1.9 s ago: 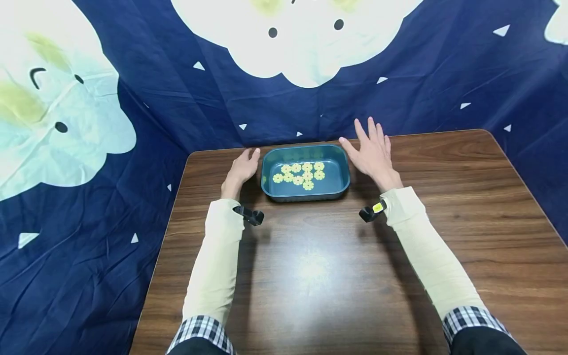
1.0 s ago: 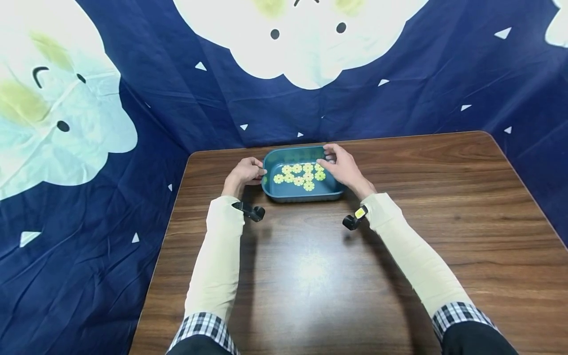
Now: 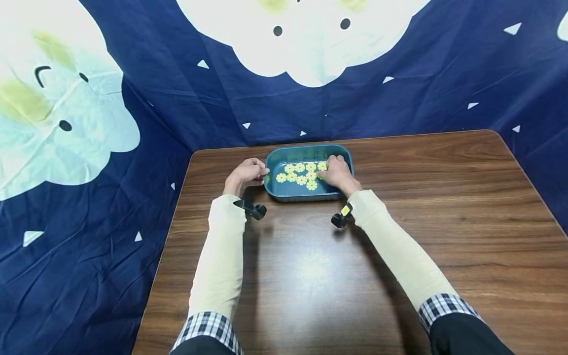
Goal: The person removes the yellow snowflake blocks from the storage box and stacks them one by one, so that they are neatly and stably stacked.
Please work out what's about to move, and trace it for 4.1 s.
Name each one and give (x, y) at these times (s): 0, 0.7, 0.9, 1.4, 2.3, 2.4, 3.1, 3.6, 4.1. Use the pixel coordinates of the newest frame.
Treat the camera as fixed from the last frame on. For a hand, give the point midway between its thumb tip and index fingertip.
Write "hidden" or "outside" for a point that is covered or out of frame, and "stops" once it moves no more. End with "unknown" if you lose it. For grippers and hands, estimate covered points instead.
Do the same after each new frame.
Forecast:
yellow snowflake block: (322, 175) (320, 173) (318, 175) (318, 169) (336, 147) (338, 146) (360, 151) (369, 159) (372, 167)
right hand: (316, 170) (317, 171) (316, 170) (314, 165) (335, 144) (337, 143) (360, 148) (367, 157) (371, 165)

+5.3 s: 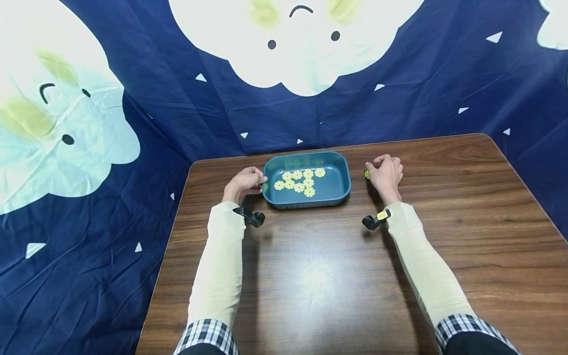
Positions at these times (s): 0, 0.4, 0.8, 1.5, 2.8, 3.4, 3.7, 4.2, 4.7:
yellow snowflake block: (310, 192) (310, 192) (310, 192) (310, 192) (310, 192) (309, 192) (310, 192) (307, 181) (319, 166)
right hand: (365, 163) (353, 151) (337, 149) (311, 162) (303, 191) (304, 193) (306, 192) (303, 178) (316, 164)

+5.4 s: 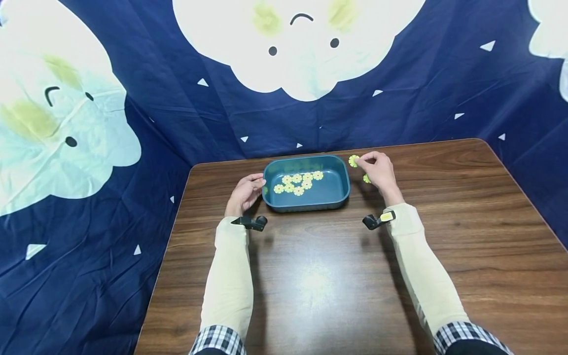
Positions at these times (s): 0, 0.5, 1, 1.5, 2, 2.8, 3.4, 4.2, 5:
yellow snowflake block: (353, 161) (367, 170) (367, 176) stops
right hand: (352, 160) (366, 168) (367, 175) (370, 177) (371, 176) (364, 179) (366, 170) (335, 156) (310, 167)

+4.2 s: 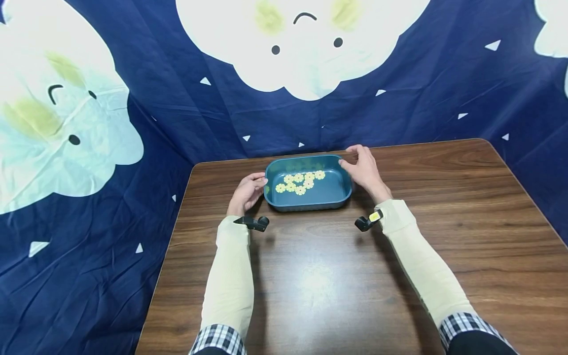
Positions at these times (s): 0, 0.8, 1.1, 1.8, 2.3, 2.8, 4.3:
yellow snowflake block: (319, 175) (319, 175) (319, 175) (319, 175) (319, 179) (317, 180) (336, 159)
right hand: (337, 156) (312, 167) (311, 171) (312, 175) (316, 173) (312, 173) (333, 156)

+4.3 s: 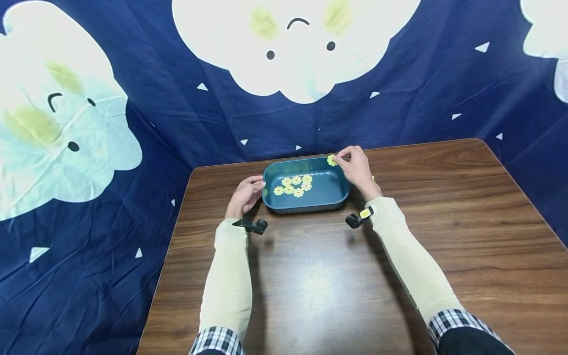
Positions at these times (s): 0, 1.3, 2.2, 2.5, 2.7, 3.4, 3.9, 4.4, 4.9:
yellow snowflake block: (332, 161) (358, 164) (368, 175) stops
right hand: (330, 157) (357, 161) (367, 173) (367, 174) (367, 175) (368, 176) (371, 173) (371, 174) (372, 164)

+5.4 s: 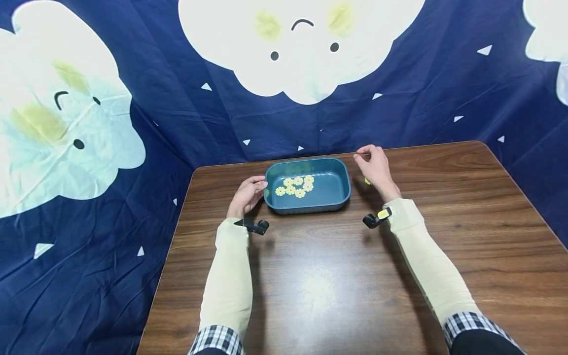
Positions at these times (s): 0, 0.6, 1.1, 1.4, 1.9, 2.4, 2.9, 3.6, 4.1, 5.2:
yellow snowflake block: (308, 186) (308, 186) (308, 186) (308, 186) (308, 186) (308, 187) (309, 187) (308, 185) (309, 179) (333, 163)
right hand: (350, 154) (321, 162) (306, 173) (303, 175) (300, 182) (300, 186) (304, 186) (303, 182) (304, 175) (330, 160)

